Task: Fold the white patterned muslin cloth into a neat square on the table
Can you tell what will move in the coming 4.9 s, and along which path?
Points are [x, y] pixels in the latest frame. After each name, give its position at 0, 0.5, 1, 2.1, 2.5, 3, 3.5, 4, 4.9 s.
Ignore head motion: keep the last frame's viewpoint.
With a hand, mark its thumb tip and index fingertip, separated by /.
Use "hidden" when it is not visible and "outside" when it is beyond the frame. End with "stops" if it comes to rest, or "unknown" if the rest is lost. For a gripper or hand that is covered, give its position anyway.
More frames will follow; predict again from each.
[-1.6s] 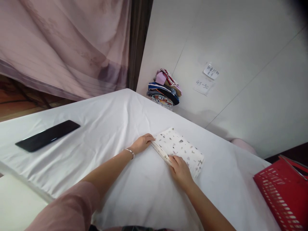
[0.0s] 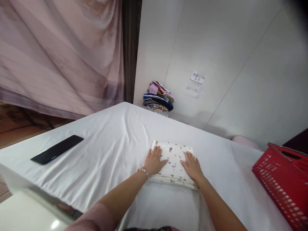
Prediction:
left hand: [168, 160]/[163, 149] [168, 148]/[164, 141] [165, 148]/[161, 141] [168, 161]/[163, 150] [169, 160]/[164, 150] [168, 160]/[163, 150] [168, 161]/[164, 150] [166, 159]/[163, 151] [165, 159]/[163, 152]
right hand: [181, 160]/[184, 152] [177, 152]/[182, 145] [179, 151]/[183, 145] [195, 157]/[194, 153] [198, 162]/[194, 161] [194, 160]/[193, 159] [198, 162]/[196, 163] [195, 158]/[195, 160] [197, 157]/[196, 158]

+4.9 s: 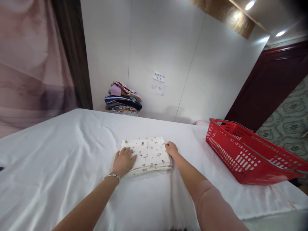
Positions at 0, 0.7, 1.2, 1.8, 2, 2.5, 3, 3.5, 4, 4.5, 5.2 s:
left hand: [135, 156]/[133, 151] [135, 156]/[133, 151] [135, 156]/[132, 151] [136, 155]/[133, 151] [136, 155]/[133, 151] [136, 155]/[134, 151] [136, 155]/[134, 150] [136, 155]/[134, 151] [137, 154]/[134, 150] [136, 158]/[133, 153] [134, 164]/[133, 157]
right hand: [166, 145]/[166, 147] [165, 142]/[164, 143] [164, 141]/[164, 142] [168, 154]/[168, 153] [169, 158]/[170, 158] [171, 159]/[172, 160] [171, 162]/[173, 162] [172, 158]/[173, 161] [167, 160]/[170, 161] [170, 160]/[172, 161] [169, 161]/[171, 162]

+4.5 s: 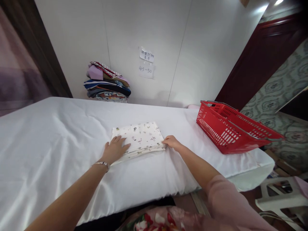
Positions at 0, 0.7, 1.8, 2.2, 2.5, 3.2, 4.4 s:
left hand: [129, 144]/[125, 139] [127, 149]/[125, 143] [127, 159]/[127, 149] stops

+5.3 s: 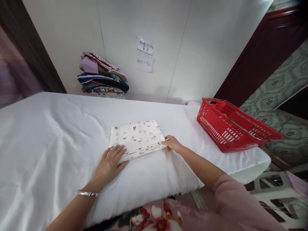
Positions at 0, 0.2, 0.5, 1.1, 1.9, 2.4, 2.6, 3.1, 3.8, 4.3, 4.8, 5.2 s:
white patterned muslin cloth: [137, 139] [137, 140] [137, 140] [136, 144] [135, 146] [136, 146] [137, 145] [138, 144] [137, 145] stops
left hand: [126, 161]/[126, 150] [123, 162]/[124, 151] [116, 160]/[111, 151] [108, 158]/[105, 150] [149, 164]/[154, 154] [116, 173]/[119, 165] [105, 172]/[107, 165] [113, 168]/[115, 162] [116, 168]/[120, 168] [131, 155]/[129, 154] [140, 162]/[138, 149] [140, 159]/[138, 149]
right hand: [162, 143]/[163, 140] [162, 143]/[163, 142] [162, 144]/[163, 144] [162, 152]/[165, 151] [148, 161]/[146, 146] [149, 163]/[147, 149] [150, 162]/[147, 151] [150, 162]/[146, 152] [152, 156]/[148, 154] [152, 156]/[148, 156] [145, 148]/[142, 140] [148, 140]/[151, 133]

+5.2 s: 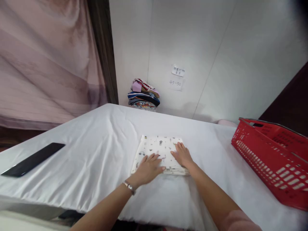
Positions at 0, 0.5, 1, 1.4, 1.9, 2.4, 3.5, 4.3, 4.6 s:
white patterned muslin cloth: [161, 155] [161, 155] [161, 155] [161, 155] [163, 155] [155, 156] [152, 154] stops
left hand: [163, 167]/[162, 157] [154, 154]/[151, 146] [155, 149]/[152, 142] [155, 144]/[151, 137] [141, 149]/[137, 146] [134, 144]/[132, 144] [125, 158]/[129, 158] [125, 163]/[128, 157] [124, 161]/[127, 158]
right hand: [172, 151]/[175, 144] [170, 149]/[173, 141] [167, 145]/[170, 139] [167, 145]/[170, 139] [181, 146]/[185, 140] [177, 157]/[180, 148] [160, 165]/[158, 168] [160, 168]/[158, 166] [159, 170]/[158, 166]

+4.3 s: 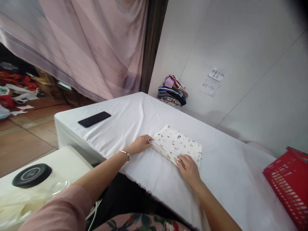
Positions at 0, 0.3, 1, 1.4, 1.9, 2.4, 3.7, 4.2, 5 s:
left hand: [151, 145]/[153, 141] [150, 143]/[152, 141] [154, 145]/[156, 140] [153, 143]/[156, 143] [159, 145]/[159, 147] [159, 146]/[158, 147] [167, 141]/[165, 135] [161, 137]/[156, 136] [173, 154]/[175, 148]
right hand: [179, 161]/[177, 159] [178, 163]/[177, 159] [179, 162]/[177, 161] [181, 162]/[178, 163] [180, 161]/[178, 162] [179, 164]/[175, 161] [188, 143]/[189, 137] [191, 146]/[195, 147] [196, 157]/[197, 153]

